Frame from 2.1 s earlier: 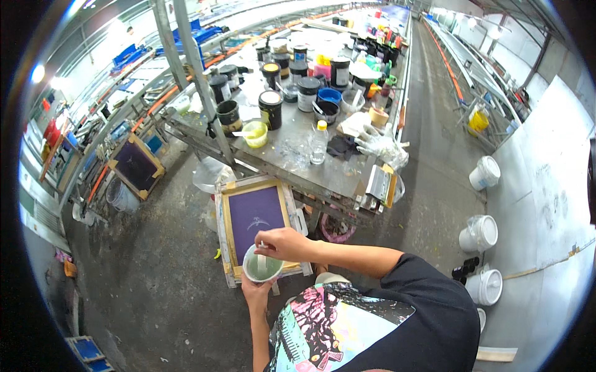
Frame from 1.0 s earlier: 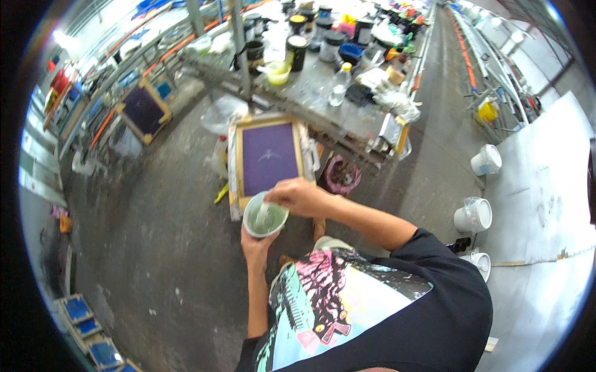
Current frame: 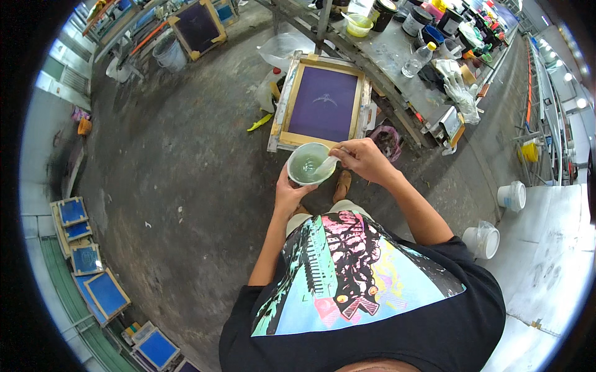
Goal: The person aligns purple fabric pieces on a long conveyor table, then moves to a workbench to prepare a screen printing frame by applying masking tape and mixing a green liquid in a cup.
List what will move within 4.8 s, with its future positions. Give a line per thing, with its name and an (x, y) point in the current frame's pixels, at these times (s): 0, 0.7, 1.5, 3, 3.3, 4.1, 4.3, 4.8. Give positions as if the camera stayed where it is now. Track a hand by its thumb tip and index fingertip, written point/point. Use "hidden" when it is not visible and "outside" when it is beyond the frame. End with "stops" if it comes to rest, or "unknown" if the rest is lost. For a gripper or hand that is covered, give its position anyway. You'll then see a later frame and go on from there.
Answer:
clear plastic cup of green liquid: (310, 165) (312, 163) (310, 162) (301, 164) stops
white plastic stirring spatula: (327, 165) (327, 163) (318, 165) (309, 152) (311, 162) (311, 155) (303, 171) (314, 157)
left hand: (318, 186)/(301, 158) (318, 184)/(300, 155) (317, 182)/(296, 154) (308, 185)/(287, 157) (305, 185)/(283, 157) (309, 184)/(288, 155) stops
right hand: (339, 157)/(335, 154) (339, 149)/(336, 146) (328, 160)/(328, 155) (324, 154)/(314, 147) (328, 161)/(316, 155) (327, 148)/(316, 142) (322, 174)/(311, 170) (328, 152)/(319, 146)

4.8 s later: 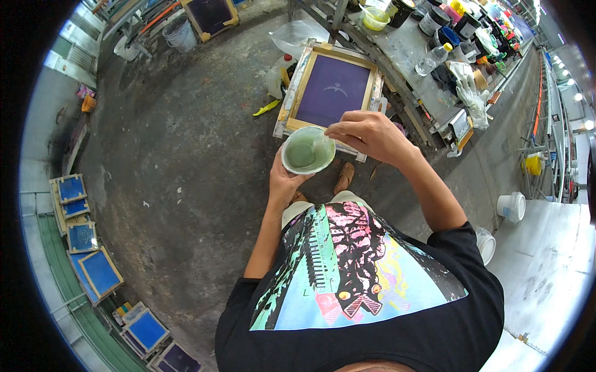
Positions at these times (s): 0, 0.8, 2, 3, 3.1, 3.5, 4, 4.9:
clear plastic cup of green liquid: (308, 151) (306, 146) (315, 147) (316, 147) (315, 147) (309, 146) (310, 148) (326, 135)
white plastic stirring spatula: (324, 144) (313, 131) (328, 153) (330, 153) (321, 140) (316, 158) (322, 155) (334, 136)
right hand: (339, 140)/(330, 134) (339, 137)/(327, 131) (343, 149)/(339, 144) (341, 145)/(339, 140) (341, 138)/(338, 132) (337, 170)/(328, 163) (345, 162)/(332, 158) (353, 130)/(348, 124)

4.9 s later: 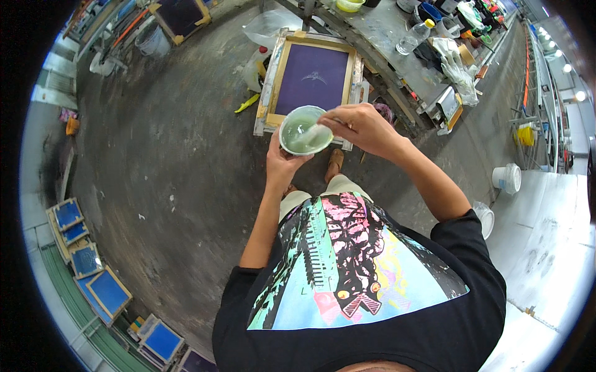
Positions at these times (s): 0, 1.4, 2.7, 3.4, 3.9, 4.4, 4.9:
clear plastic cup of green liquid: (305, 130) (337, 91) (340, 93) (224, 285) (205, 366) outside outside
white plastic stirring spatula: (312, 133) (367, 86) (355, 78) (208, 273) (195, 363) outside outside
left hand: (312, 154)/(291, 123) (344, 112)/(327, 85) (348, 116)/(319, 84) (247, 289)/(215, 287) (212, 367)/(208, 366) outside outside
right hand: (332, 125)/(326, 118) (381, 89)/(376, 85) (368, 67)/(363, 65) (194, 280)/(187, 270) (215, 255)/(218, 252) outside outside/(198, 370)

